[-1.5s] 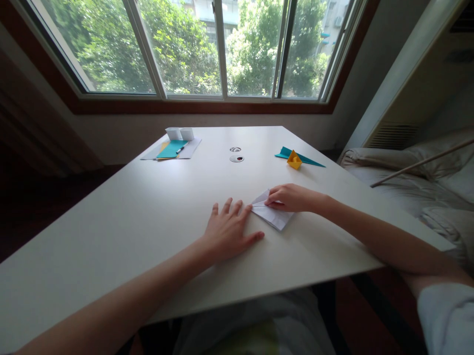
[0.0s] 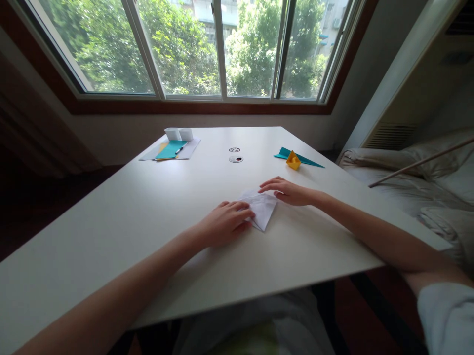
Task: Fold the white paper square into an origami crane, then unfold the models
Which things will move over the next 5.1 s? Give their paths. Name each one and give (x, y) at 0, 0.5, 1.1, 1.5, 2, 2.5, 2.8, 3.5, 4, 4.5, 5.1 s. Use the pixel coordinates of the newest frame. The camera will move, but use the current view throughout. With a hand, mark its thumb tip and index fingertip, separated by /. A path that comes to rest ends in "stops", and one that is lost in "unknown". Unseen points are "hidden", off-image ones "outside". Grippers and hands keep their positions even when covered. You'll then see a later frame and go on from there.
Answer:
left hand: (250, 223)/(257, 218) (249, 223)/(252, 219) (250, 221)/(252, 203) (253, 222)/(251, 199) unknown
right hand: (276, 194)/(259, 194) (282, 202)/(266, 199) (277, 205)/(265, 203) (270, 205)/(265, 207) (259, 203)/(260, 201) (257, 203)/(260, 201) (256, 202)/(259, 196) (260, 215)/(256, 213) (256, 216)/(254, 214) (257, 217)/(254, 214) (257, 218)/(251, 205)

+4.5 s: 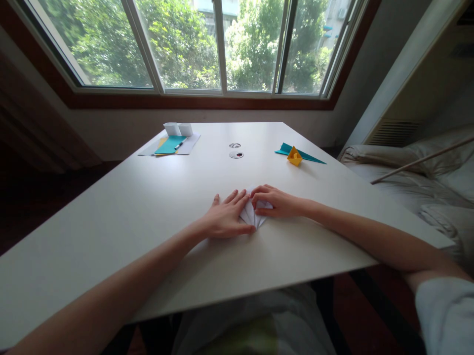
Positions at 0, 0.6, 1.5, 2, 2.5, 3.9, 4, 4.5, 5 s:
white origami paper: (253, 209) (254, 209) (256, 206) (258, 206) (260, 205) (254, 202) (255, 200) (253, 185) (257, 195)
right hand: (257, 213)/(255, 210) (258, 214)/(251, 201) (261, 198)/(262, 188) (261, 195)/(263, 189) (264, 196)/(257, 190) (267, 190)/(261, 194) (266, 187)/(263, 193) (274, 177)/(263, 187) (265, 188)/(262, 185)

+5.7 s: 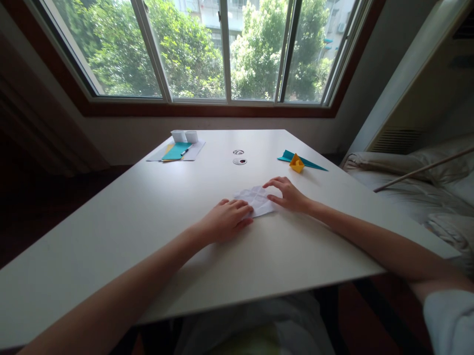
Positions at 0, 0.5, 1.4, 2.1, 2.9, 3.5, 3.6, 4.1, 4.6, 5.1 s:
white origami paper: (256, 201) (253, 212) (254, 213) (256, 215) (257, 211) stops
left hand: (251, 220)/(255, 213) (249, 219)/(253, 206) (251, 226)/(256, 207) (258, 231)/(259, 208) (257, 242)/(269, 241) (262, 230)/(267, 220) (264, 239)/(272, 226) (264, 246)/(274, 233) stops
right hand: (268, 197)/(264, 189) (269, 213)/(258, 211) (269, 209)/(264, 210) (262, 207)/(265, 205) (265, 204)/(268, 203) (265, 203)/(268, 202) (266, 203)/(268, 201) (267, 199)/(268, 196) (261, 201)/(267, 199) (261, 199)/(267, 197)

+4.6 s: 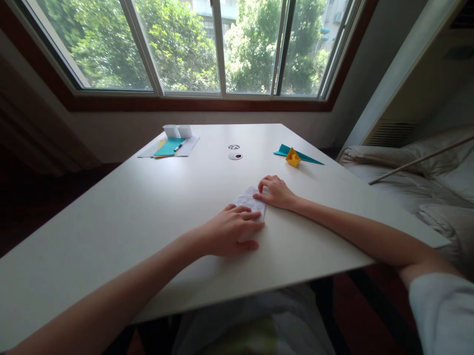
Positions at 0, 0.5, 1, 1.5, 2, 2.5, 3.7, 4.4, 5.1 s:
white origami paper: (251, 204) (251, 204) (239, 200) (246, 207) (262, 217) (252, 201) (255, 207) stops
left hand: (257, 245)/(267, 230) (256, 246)/(266, 230) (247, 213)/(248, 204) (234, 206)/(239, 206) (246, 226)/(254, 225) (255, 227)/(257, 206) (253, 228)/(260, 213) (254, 221)/(251, 201) (253, 220)/(241, 200)
right hand: (254, 196)/(260, 193) (254, 194)/(260, 191) (255, 203)/(249, 204) (258, 201)/(256, 202) (262, 190)/(255, 188) (259, 197)/(264, 190) (267, 208)/(263, 209) (260, 209)/(263, 209) (259, 210)/(262, 208)

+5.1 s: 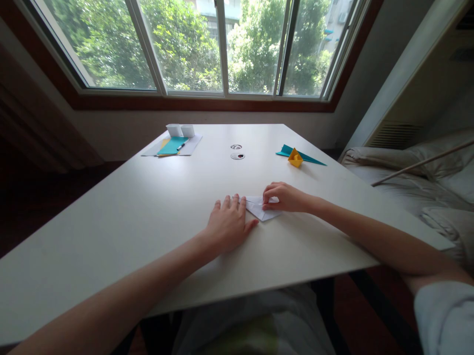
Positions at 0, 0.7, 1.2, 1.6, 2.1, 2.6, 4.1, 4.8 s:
white origami paper: (258, 207) (257, 207) (257, 207) (259, 207) (257, 205) (255, 206) (252, 201) (250, 200)
left hand: (257, 219)/(245, 199) (255, 218)/(245, 200) (255, 218)/(246, 200) (254, 218)/(244, 200) (245, 207)/(245, 193) (253, 219)/(256, 208) (248, 205)/(250, 209) (248, 210)/(256, 211)
right hand: (263, 209)/(266, 208) (264, 207)/(248, 198) (265, 206)/(249, 199) (271, 204)/(264, 202) (270, 205)/(266, 202) (267, 207)/(264, 206) (261, 203)/(262, 206) (259, 202)/(254, 204)

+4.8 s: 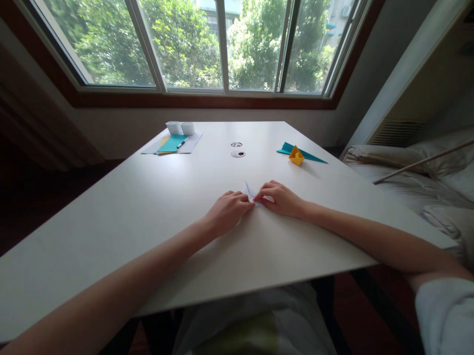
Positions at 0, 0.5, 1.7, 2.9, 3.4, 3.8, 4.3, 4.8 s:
left hand: (248, 208)/(257, 209) (248, 213)/(255, 209) (247, 223)/(252, 212) (243, 205)/(247, 208) (240, 205)/(244, 206) (251, 218)/(260, 211) (246, 197)/(249, 193) (250, 202)/(248, 198)
right hand: (260, 200)/(255, 202) (257, 203)/(257, 202) (263, 203)/(250, 198) (264, 205)/(255, 200) (262, 201)/(252, 194) (264, 194)/(261, 191) (262, 197)/(259, 189) (261, 197)/(256, 187)

